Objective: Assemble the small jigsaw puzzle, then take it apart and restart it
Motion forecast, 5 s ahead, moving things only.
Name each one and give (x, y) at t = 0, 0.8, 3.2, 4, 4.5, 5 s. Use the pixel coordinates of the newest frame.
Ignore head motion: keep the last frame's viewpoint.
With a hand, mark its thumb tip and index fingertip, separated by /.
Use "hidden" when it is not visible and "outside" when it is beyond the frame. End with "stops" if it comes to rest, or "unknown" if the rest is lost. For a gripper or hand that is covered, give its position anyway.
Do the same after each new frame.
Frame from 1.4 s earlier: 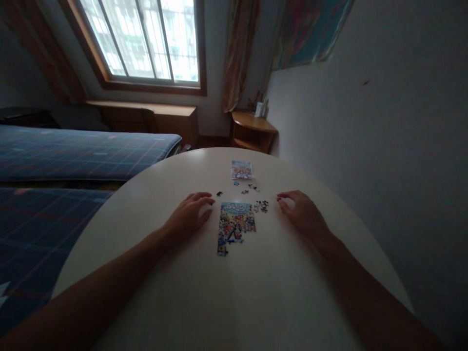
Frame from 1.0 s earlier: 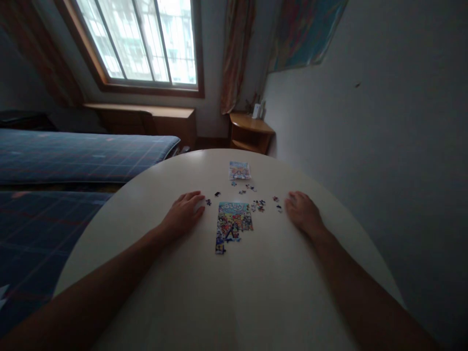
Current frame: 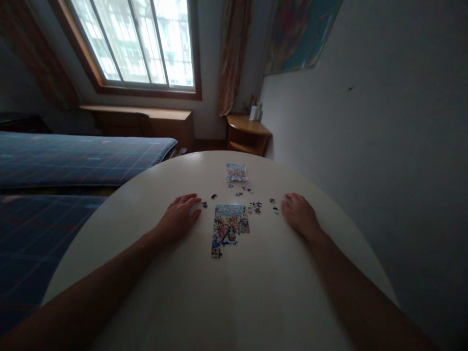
light blue puzzle piece: (230, 185) (230, 185) (232, 187) (234, 227) (235, 245) (233, 246)
left hand: (198, 210)/(201, 201) (198, 210)/(200, 201) (199, 210)/(202, 201) (220, 241)/(234, 226) (218, 253)/(234, 239) (220, 253)/(235, 239)
right hand: (284, 201)/(284, 195) (283, 201)/(283, 196) (233, 192)/(233, 189) (235, 230)/(233, 230) (238, 251)/(234, 246) (234, 252)/(236, 255)

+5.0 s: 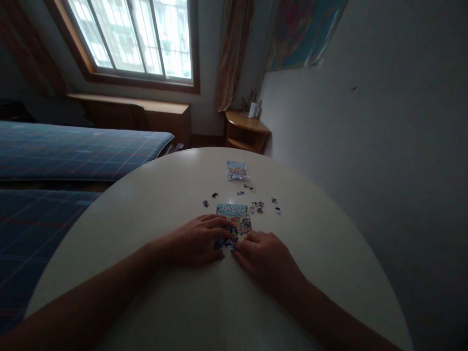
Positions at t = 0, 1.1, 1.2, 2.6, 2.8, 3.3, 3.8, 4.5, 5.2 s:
blue and white puzzle piece: (278, 210) (278, 210) (278, 210) (278, 210) (278, 210) (270, 214) (250, 231) (224, 245) (224, 246)
left hand: (221, 253)/(237, 240) (197, 208)/(197, 198) (197, 209)/(197, 197) (196, 209)/(197, 198) (197, 209)/(197, 198) (197, 209)/(198, 197) (198, 209)/(198, 198) (222, 239)/(231, 213) unknown
right hand: (236, 253)/(237, 255) (287, 203)/(283, 198) (287, 203)/(283, 198) (286, 204)/(284, 205) (286, 204)/(284, 205) (272, 215)/(268, 215) (253, 233)/(249, 233) (227, 246)/(223, 245) (233, 245)/(230, 243)

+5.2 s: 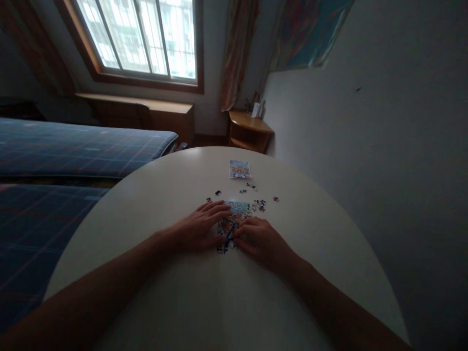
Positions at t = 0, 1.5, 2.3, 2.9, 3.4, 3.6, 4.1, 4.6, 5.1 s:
right hand: (235, 240)/(232, 239) (271, 208)/(265, 205) (283, 204)/(286, 197) stops

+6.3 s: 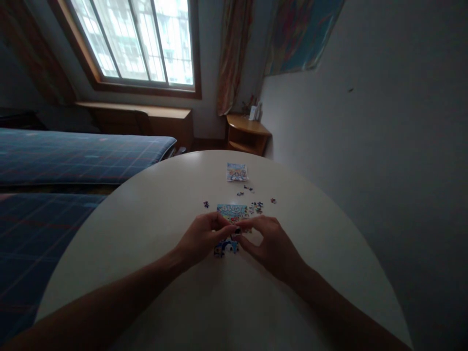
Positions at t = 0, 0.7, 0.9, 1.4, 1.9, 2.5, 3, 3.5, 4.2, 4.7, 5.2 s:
black puzzle piece: (238, 230) (235, 255) stops
left hand: (237, 227)/(230, 232) (222, 257)/(238, 241) (221, 259)/(236, 245) (222, 258)/(235, 251) (222, 258)/(234, 252) (223, 243)/(232, 239) (197, 204)/(198, 195) stops
right hand: (239, 233)/(237, 225) (243, 255)/(239, 257) (243, 255)/(238, 256) (237, 259)/(240, 260) (234, 259)/(238, 258) (243, 243)/(244, 244) (278, 207)/(275, 199) (278, 206)/(275, 200) (248, 187)/(249, 186) unknown

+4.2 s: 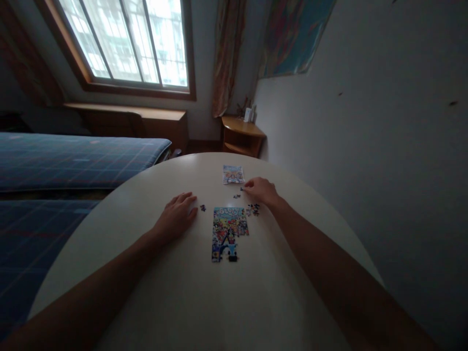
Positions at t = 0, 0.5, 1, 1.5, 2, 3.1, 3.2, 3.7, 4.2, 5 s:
dark patterned puzzle piece: (242, 188) (240, 190) (239, 192) (222, 234) (221, 258) stops
multicolored puzzle piece: (256, 213) (256, 213) (256, 213) (256, 213) (256, 213) (256, 213) (256, 213) (255, 213) (255, 213) (266, 244)
speckled puzzle piece: (252, 207) (252, 207) (252, 207) (252, 207) (252, 207) (252, 207) (252, 207) (252, 207) (254, 209) (257, 228)
left hand: (194, 208)/(195, 198) (195, 208)/(196, 199) (195, 208)/(197, 199) (208, 219)/(214, 202) (217, 247)/(232, 224) (218, 255)/(230, 229) (218, 255)/(230, 229) (217, 254)/(230, 228) (218, 255)/(230, 228) (226, 257)/(232, 228)

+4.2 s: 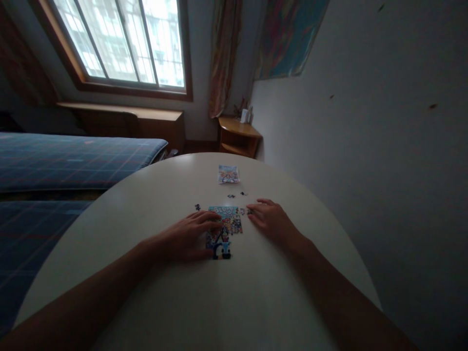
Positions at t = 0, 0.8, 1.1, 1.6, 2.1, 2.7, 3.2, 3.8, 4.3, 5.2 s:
multicolored puzzle piece: (249, 212) (260, 241) (235, 244) (232, 245) stops
speckled puzzle piece: (248, 208) (250, 226) (250, 226) (250, 226) (250, 226) (250, 226) (250, 226) (250, 226) hidden hidden
dark purple puzzle piece: (197, 207) (197, 207) (197, 207) (197, 207) (197, 207) (197, 207) (197, 207) (197, 207) (197, 207) (225, 227)
left hand: (212, 253)/(224, 226) (220, 255)/(227, 226) (220, 255)/(226, 227) (221, 254)/(226, 227) (220, 254)/(226, 227) (220, 254)/(227, 227) (220, 254)/(227, 227) (221, 254)/(228, 227) (199, 209)/(198, 201) (221, 226)/(219, 225)
right hand: (250, 215)/(245, 208) (265, 246)/(258, 245) (236, 251)/(232, 248) (233, 251)/(230, 247) (233, 252)/(231, 251) (233, 252)/(232, 254) (232, 254)/(232, 255) (233, 254)/(231, 254) (232, 243)/(232, 244) (227, 236)/(224, 220)

